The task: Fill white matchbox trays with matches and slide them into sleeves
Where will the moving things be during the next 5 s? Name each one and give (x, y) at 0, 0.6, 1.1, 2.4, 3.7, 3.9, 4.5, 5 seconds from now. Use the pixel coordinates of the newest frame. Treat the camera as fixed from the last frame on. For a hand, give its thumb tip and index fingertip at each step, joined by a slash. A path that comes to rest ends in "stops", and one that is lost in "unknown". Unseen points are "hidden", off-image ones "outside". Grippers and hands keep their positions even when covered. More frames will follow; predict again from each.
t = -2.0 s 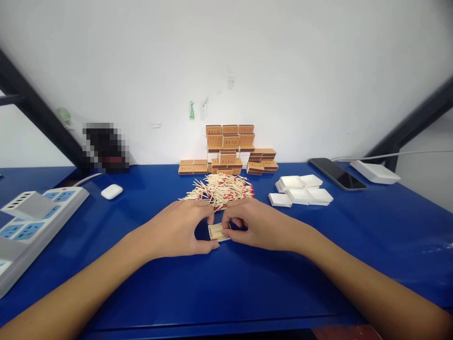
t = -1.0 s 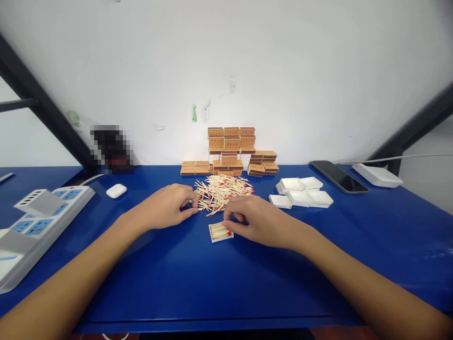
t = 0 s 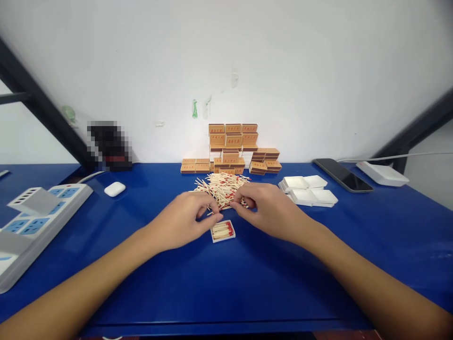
left hand: (219, 214)/(214, 218) (202, 207)/(196, 212) (222, 213)/(216, 217) (214, 248)/(212, 226) (211, 240)/(213, 227) (227, 249)/(216, 222) (220, 239)/(215, 227) (219, 239)/(215, 226)
right hand: (236, 202)/(244, 210) (237, 204)/(245, 211) (235, 207)/(240, 213) (225, 225)/(223, 225) (230, 223)/(234, 228) (230, 222)/(231, 227) (225, 227)/(226, 233) (226, 227)/(225, 234)

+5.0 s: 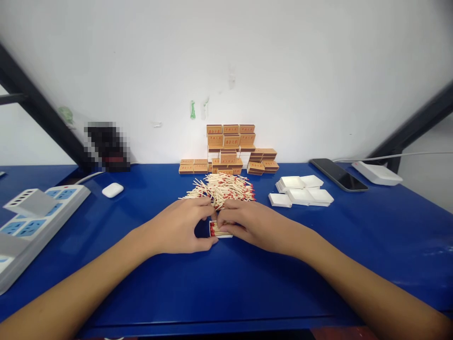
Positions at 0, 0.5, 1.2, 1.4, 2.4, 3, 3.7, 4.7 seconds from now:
white matchbox tray: (221, 230) (221, 231) (211, 228) (210, 228) (217, 229) (220, 231) (225, 235) (224, 226)
left hand: (217, 239)/(213, 226) (217, 242)/(211, 228) (200, 222)/(209, 214) (220, 229)/(195, 224) (215, 239)/(205, 226) (218, 242)/(212, 228) (224, 247)/(216, 230) (225, 237)/(216, 222)
right hand: (224, 226)/(223, 234) (224, 226)/(227, 230) (233, 205)/(231, 209) (233, 206)/(230, 209) (229, 222)/(229, 225) (236, 203)/(234, 208) (243, 185)/(244, 187) (233, 183)/(241, 191)

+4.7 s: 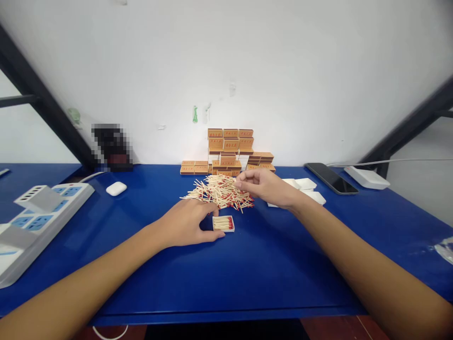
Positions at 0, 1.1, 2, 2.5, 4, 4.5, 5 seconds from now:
red-tipped wooden match: (236, 181) (223, 222) (225, 223) hidden hidden hidden hidden
red-tipped wooden match: hidden hidden hidden (214, 197) (228, 216) (224, 223) hidden
left hand: (224, 234)/(216, 220) (224, 234)/(212, 222) (223, 234)/(213, 220) (229, 245)/(214, 229) (226, 236)/(214, 221) (225, 235)/(213, 222) (227, 244)/(217, 227)
right hand: (233, 184)/(240, 191) (226, 226)/(224, 228) (229, 220)/(232, 223) (217, 197)/(227, 198) (234, 215)/(235, 217) (225, 221)/(228, 223) (232, 206)/(230, 204)

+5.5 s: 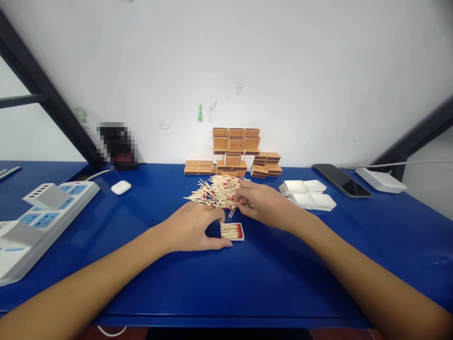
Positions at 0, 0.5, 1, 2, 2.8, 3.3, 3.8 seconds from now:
right hand: (240, 203)/(240, 206) (233, 225)/(233, 227) (238, 223)/(237, 226) (234, 227)/(235, 230) (237, 221)/(238, 225) (235, 225)/(237, 226) (241, 209)/(235, 209)

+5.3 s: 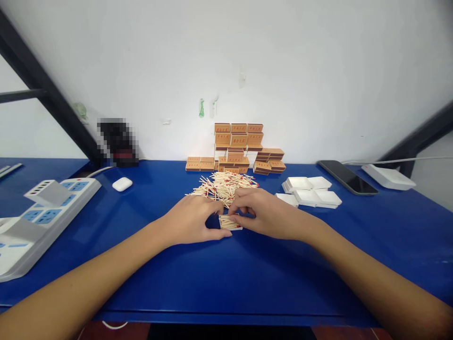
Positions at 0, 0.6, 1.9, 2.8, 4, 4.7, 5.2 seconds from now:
right hand: (234, 216)/(231, 222) (233, 215)/(233, 219) (233, 221)/(237, 224) (241, 212)/(248, 218) (232, 215)/(235, 219) (237, 216)/(241, 219) (237, 236)/(236, 221)

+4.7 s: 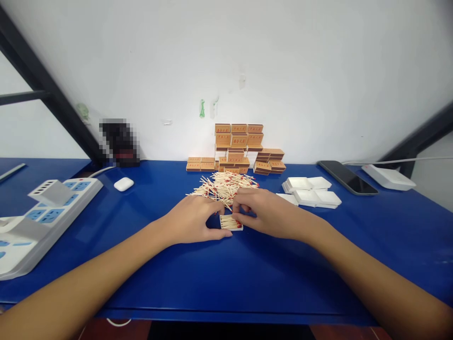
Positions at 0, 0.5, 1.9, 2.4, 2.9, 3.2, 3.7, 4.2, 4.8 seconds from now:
white matchbox tray: (231, 223) (230, 222) (233, 225) (238, 211) (237, 191) (236, 191) (237, 182) (239, 177) (228, 175)
orange-brown matchbox sleeve: hidden hidden (229, 206) (217, 192) (215, 190) (215, 190) (215, 183) (217, 179) (220, 177)
left hand: (232, 233)/(218, 221) (231, 232)/(220, 220) (229, 219)/(231, 199) (218, 202)/(220, 183) (216, 201)/(219, 184) (215, 201)/(220, 184) (212, 188)/(219, 175) (213, 181)/(218, 169) (217, 181)/(218, 166)
right hand: (237, 215)/(241, 219) (238, 235)/(236, 221) (233, 221)/(230, 201) (243, 219)/(244, 210) (242, 201)/(241, 189) (239, 197)/(238, 185) (239, 187)/(238, 176) (241, 183)/(242, 170) (237, 185)/(241, 154)

